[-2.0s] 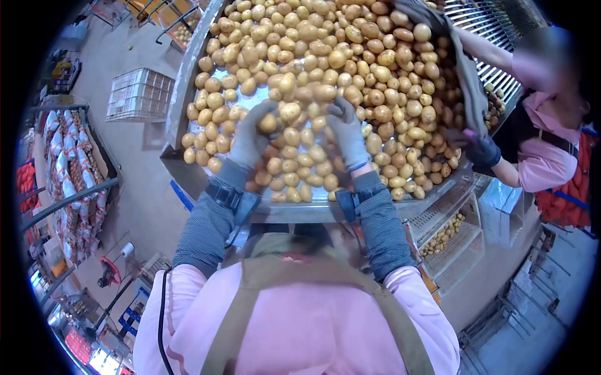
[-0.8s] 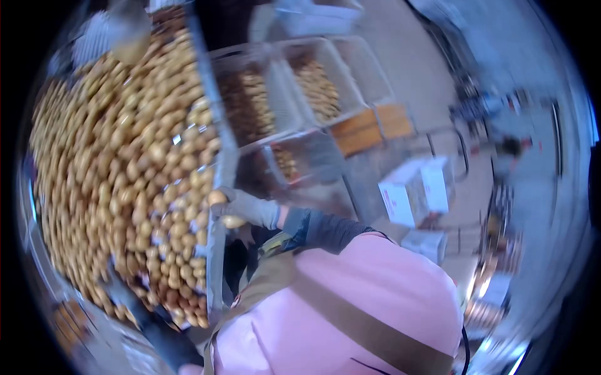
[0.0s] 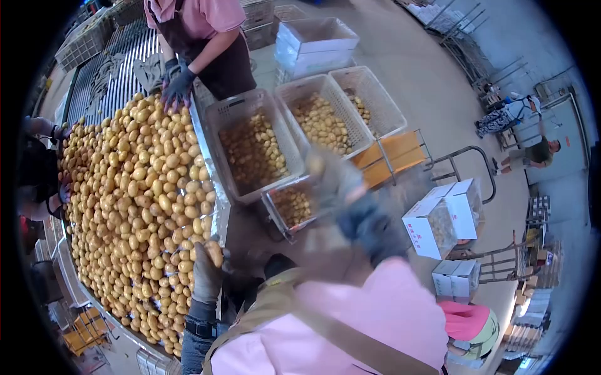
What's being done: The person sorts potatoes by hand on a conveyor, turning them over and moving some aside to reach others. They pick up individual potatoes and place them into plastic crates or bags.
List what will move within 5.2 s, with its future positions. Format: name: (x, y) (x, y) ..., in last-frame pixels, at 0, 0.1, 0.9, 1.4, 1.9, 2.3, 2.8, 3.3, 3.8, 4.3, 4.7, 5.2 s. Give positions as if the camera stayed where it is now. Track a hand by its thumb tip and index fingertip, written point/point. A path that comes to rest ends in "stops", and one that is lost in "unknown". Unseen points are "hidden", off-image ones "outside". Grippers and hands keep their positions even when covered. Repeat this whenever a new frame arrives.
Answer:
round yellow potato: (315, 164) (339, 55) hidden hidden hidden hidden hidden hidden hidden hidden hidden hidden
elongated knobbly potato: (214, 253) (213, 250) (196, 249) (200, 294) hidden hidden hidden hidden hidden hidden hidden hidden
oval yellow potato: hidden hidden hidden hidden hidden hidden hidden hidden hidden hidden (172, 344) (191, 358)
left hand: (200, 240)/(219, 241) (193, 241)/(213, 235) (163, 284)/(186, 263) (202, 316)/(202, 306) (190, 351)/(188, 348) (191, 348)/(190, 346) (154, 320)/(145, 319) (178, 351)/(177, 344) (162, 339)/(156, 338) (152, 327)/(144, 322) (160, 351)/(162, 340) (183, 355)/(181, 349)
right hand: (312, 154)/(310, 150) (341, 62)/(335, 63) (202, 257)/(191, 244) (197, 294)/(197, 290) (173, 308)/(162, 302) (166, 340)/(162, 337) (220, 270)/(220, 272) (149, 301)/(137, 297) (148, 310)/(146, 311) (233, 239)/(233, 238) (179, 292)/(162, 281) (159, 329)/(154, 324)

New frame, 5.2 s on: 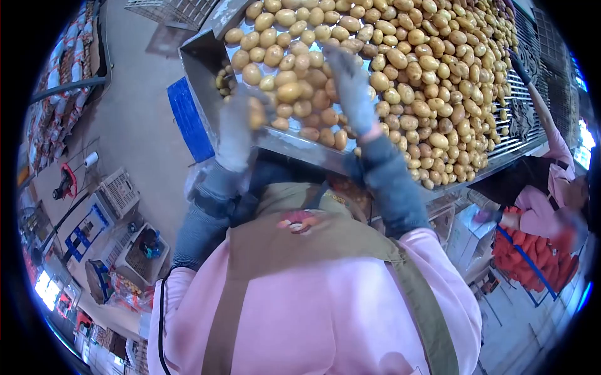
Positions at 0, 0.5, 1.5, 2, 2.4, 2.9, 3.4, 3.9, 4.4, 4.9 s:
oval yellow potato: (255, 114) (288, 80) (234, 68) hidden hidden hidden hidden hidden hidden hidden
left hand: (266, 104)/(273, 96) (289, 86)/(294, 81) (235, 62)/(229, 67) (285, 84)/(291, 74) (241, 70)/(257, 74) (293, 23)/(298, 17) (268, 18)/(274, 16) (364, 59)/(369, 54) (370, 49)/(372, 43) (395, 147)/(402, 127)
right hand: (323, 71)/(326, 57) (422, 209)/(425, 210) (287, 87)/(283, 73) (314, 110)/(317, 84) (282, 17)/(288, 0) (333, 86)/(340, 67) (343, 1)/outside (382, 118)/(386, 104) (397, 69)/(396, 66) (392, 136)/(385, 128)

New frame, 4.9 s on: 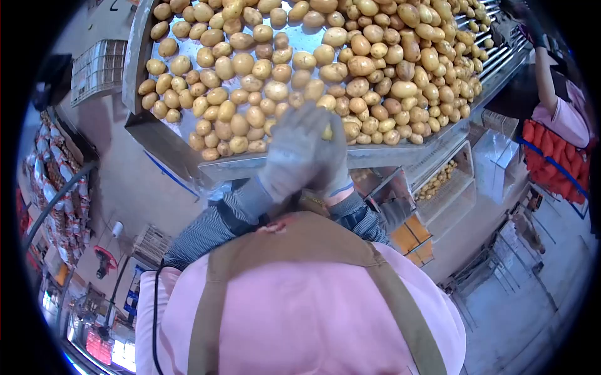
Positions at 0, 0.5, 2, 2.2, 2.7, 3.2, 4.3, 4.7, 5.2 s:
handful of small potatoes: (326, 131) (396, 209) hidden hidden hidden hidden hidden hidden hidden
small yellow potato: hidden hidden hidden hidden hidden (348, 113) (454, 147) hidden hidden
left hand: (328, 136)/(324, 109) (307, 120)/(309, 112) (370, 99)/(374, 85) (365, 104)/(367, 86) (233, 126)/(237, 116) (245, 45)/(249, 39) (254, 58)/(255, 45) (258, 60)/(258, 54) (250, 54)/(240, 41)
right hand: (318, 125)/(311, 116) (412, 195)/(401, 197) (412, 143)/(414, 134) (409, 104)/(415, 93) (333, 118)/(340, 97) (339, 117)/(349, 96) (464, 158)/(463, 151) (321, 98)/(334, 70) (320, 105)/(303, 87)

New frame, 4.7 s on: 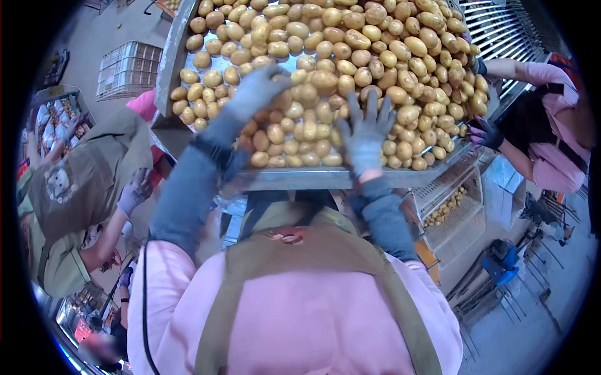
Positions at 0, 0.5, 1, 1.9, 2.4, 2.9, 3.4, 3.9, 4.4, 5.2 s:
pair of small potatoes: hidden (328, 145) (415, 216) (444, 194) hidden hidden hidden hidden hidden hidden
pair of golden potatoes: hidden hidden hidden hidden hidden hidden hidden hidden (370, 88) (439, 261)
left hand: (285, 82)/(284, 76) (278, 75)/(270, 63) (285, 83)/(294, 85) (289, 131)/(285, 108) (235, 161)/(229, 154) (334, 134)/(345, 114) (368, 130)/(371, 115) (364, 140)/(372, 119) (309, 83)/(315, 61) (438, 197)/(427, 196)
right hand: (338, 120)/(351, 96) (338, 126)/(323, 109) (424, 199)/(415, 193) (439, 193)/(449, 182) (269, 87)/(269, 77) (376, 180)/(372, 179) (400, 162)/(416, 148) (401, 112)/(410, 98) (354, 93)/(371, 79) (449, 261)/(445, 251)

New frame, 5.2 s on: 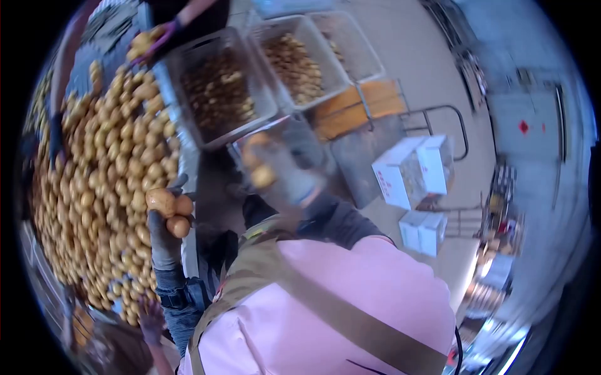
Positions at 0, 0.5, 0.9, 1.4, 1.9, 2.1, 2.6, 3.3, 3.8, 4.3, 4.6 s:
handful of brownish potatoes: (171, 209) (295, 127) (314, 58) hidden hidden hidden hidden hidden hidden hidden hidden
left hand: (146, 209)/(175, 185) (293, 138)/(290, 115) (295, 90)/(298, 49) (196, 227)/(192, 217) (199, 321)/(194, 321) (186, 317)/(184, 324) (177, 327)/(176, 323) (174, 334)/(177, 328) (159, 320)/(155, 324) (164, 303)/(158, 302) (139, 280)/(134, 276)
right hand: (261, 144)/(252, 145) (301, 128)/(298, 112) (338, 44)/(312, 41) (289, 19)/(282, 13) (180, 292)/(167, 295) (152, 283)/(140, 286) (183, 314)/(172, 317) (184, 321)/(175, 324) (150, 304)/(143, 305) (163, 283)/(167, 283) (114, 234)/(116, 232)

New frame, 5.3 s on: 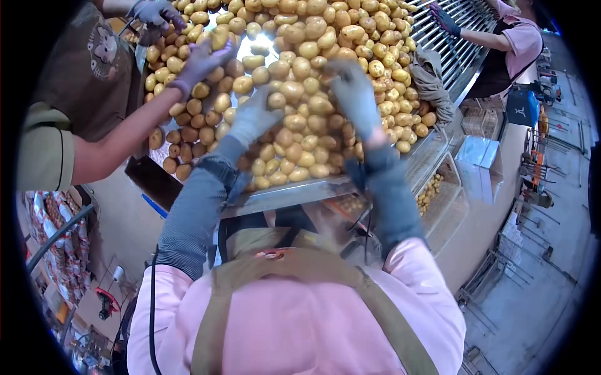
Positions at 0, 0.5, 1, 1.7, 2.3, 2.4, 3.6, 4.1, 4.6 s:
handful of large potatoes: hidden (344, 83) (315, 175) (444, 237) hidden hidden hidden hidden hidden
left hand: (279, 113)/(269, 90) (250, 105)/(254, 91) (305, 153)/(300, 127) (386, 166)/(404, 151) (310, 165)/(309, 140) (285, 179)/(278, 156) (177, 193)/(175, 185) (197, 190)/(183, 183) (268, 144)/(273, 136)
right hand: (334, 73)/(330, 63) (343, 66)/(332, 64) (297, 177)/(301, 158) (456, 246)/(456, 234) (479, 188)/(476, 181) (404, 176)/(407, 164) (285, 114)/(278, 98) (243, 84)/(238, 75) (340, 187)/(334, 187)

